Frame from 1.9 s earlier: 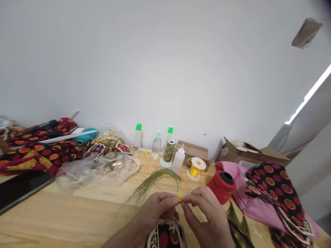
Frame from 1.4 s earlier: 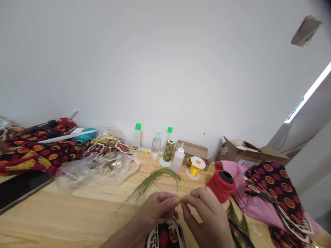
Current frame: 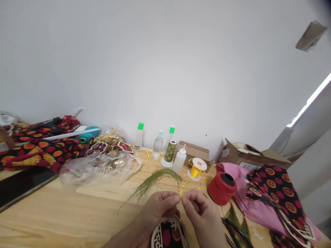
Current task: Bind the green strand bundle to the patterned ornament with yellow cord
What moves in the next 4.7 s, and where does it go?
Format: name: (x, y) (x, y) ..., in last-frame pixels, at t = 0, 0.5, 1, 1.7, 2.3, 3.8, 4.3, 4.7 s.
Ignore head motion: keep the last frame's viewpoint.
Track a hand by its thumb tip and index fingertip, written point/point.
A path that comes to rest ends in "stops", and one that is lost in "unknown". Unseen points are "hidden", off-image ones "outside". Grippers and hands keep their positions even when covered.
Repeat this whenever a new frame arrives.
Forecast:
yellow cord: (180, 195) (182, 197) (182, 198) (183, 199) (185, 203) (184, 199) stops
patterned fabric ornament: (170, 234) (170, 234) (170, 234) (170, 236) (169, 236) (174, 228) (172, 228) (171, 228)
right hand: (183, 197)/(183, 204) (188, 202)/(186, 206) (185, 200)/(184, 207) (188, 201)/(187, 206) (192, 206)/(189, 209) (188, 200)/(188, 205) (189, 200)/(190, 206) (190, 195)/(189, 200)

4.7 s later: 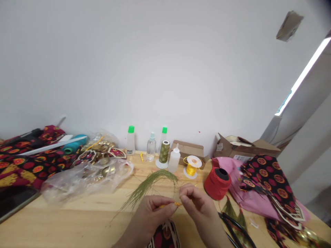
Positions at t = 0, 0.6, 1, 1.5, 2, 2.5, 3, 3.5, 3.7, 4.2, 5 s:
yellow cord: (177, 204) (173, 198) (172, 201) (174, 200) (175, 204) (174, 205) (177, 205) (177, 208) (176, 208) (176, 203) (175, 205)
patterned fabric ornament: (165, 236) (164, 222) (166, 222) (169, 221) (167, 226) (167, 229) (170, 231) (172, 229) (168, 228) (165, 231) (163, 232)
left hand: (179, 205)/(178, 216) (171, 197)/(170, 204) (170, 198)/(170, 208) (170, 201)/(170, 203) (172, 206)/(170, 206) (174, 208)/(172, 209) (177, 207)/(174, 207) (178, 211)/(178, 220) (178, 209)/(177, 216) (175, 205)/(178, 206) (173, 204)/(173, 213)
right hand: (183, 197)/(183, 202) (189, 199)/(185, 193) (179, 199)/(174, 201) (186, 206)/(186, 208) (184, 208)/(183, 208) (182, 209)/(180, 211) (181, 206)/(182, 211) (182, 208)/(185, 216) (181, 206)/(184, 215) (175, 206)/(174, 211) (181, 206)/(182, 211)

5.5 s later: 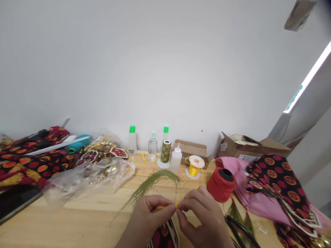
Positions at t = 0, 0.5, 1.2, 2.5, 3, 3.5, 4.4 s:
yellow cord: (176, 205) (177, 204) (175, 204) (173, 201) (174, 198) (175, 201) (175, 197)
patterned fabric ornament: (164, 236) (164, 237) (160, 238) (162, 230) stops
left hand: (177, 206)/(177, 212) (177, 208)/(178, 213) (174, 202)/(174, 213) (170, 199)/(169, 218) (172, 197)/(165, 215) (173, 200)/(173, 215) (173, 199)/(172, 212)
right hand: (183, 207)/(182, 213) (185, 206)/(183, 213) (187, 203)/(185, 208) (177, 199)/(175, 205) (181, 196)/(181, 203) (181, 200)/(183, 208) (180, 201)/(176, 206)

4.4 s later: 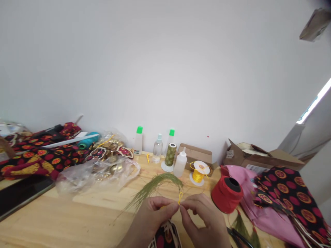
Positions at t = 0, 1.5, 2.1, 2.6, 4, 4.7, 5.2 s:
yellow cord: (179, 201) (179, 202) (179, 202) (178, 200) (184, 214) (183, 214) (183, 210)
patterned fabric ornament: (166, 236) (165, 237) (167, 237) (167, 234) (170, 241) (166, 244) (166, 240)
left hand: (178, 204)/(176, 217) (178, 204)/(177, 211) (180, 206)/(180, 212) (178, 203)/(179, 208) (185, 213)/(186, 232) (184, 215)/(182, 230) (182, 211)/(180, 225)
right hand: (185, 206)/(181, 210) (181, 204)/(180, 212) (185, 207)/(181, 213) (187, 208)/(183, 215) (187, 204)/(187, 215) (185, 204)/(188, 213) (195, 192)/(196, 205)

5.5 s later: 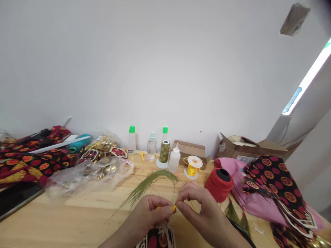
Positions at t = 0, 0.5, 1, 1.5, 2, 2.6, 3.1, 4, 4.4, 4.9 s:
patterned fabric ornament: (158, 238) (159, 235) (156, 236) (158, 233) (156, 231) (157, 231) (159, 236) (157, 235) (158, 235) (162, 233)
left hand: (175, 207)/(173, 220) (175, 204)/(173, 219) (172, 206)/(170, 219) (173, 202)/(171, 216) (171, 203)/(171, 209) (170, 198)/(171, 210) (172, 204)/(175, 220) (169, 197)/(174, 213) (172, 199)/(176, 210) (172, 198)/(173, 217)
right hand: (179, 203)/(179, 211) (178, 198)/(178, 206) (178, 200)/(175, 208) (176, 198)/(177, 205) (176, 196)/(178, 207) (176, 197)/(179, 207) (173, 202)/(176, 210) (175, 195)/(176, 206) stops

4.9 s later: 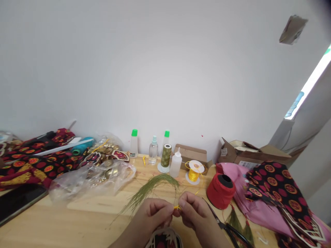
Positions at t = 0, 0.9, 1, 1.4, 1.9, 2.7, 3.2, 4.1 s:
patterned fabric ornament: (164, 240) (166, 240) (167, 240) (166, 235) (166, 233) (166, 235) (165, 238) (167, 237)
left hand: (174, 204)/(175, 223) (171, 205)/(172, 219) (171, 207)/(171, 222) (174, 211)/(175, 218) (173, 208)/(174, 218) (172, 206)/(170, 224) (172, 206)/(172, 220) (176, 210)/(176, 220)
right hand: (179, 200)/(181, 212) (180, 203)/(182, 213) (181, 203)/(181, 212) (182, 202)/(183, 212) (182, 203)/(182, 212) (177, 213)/(175, 219) (177, 210)/(177, 220) (177, 208)/(177, 221)

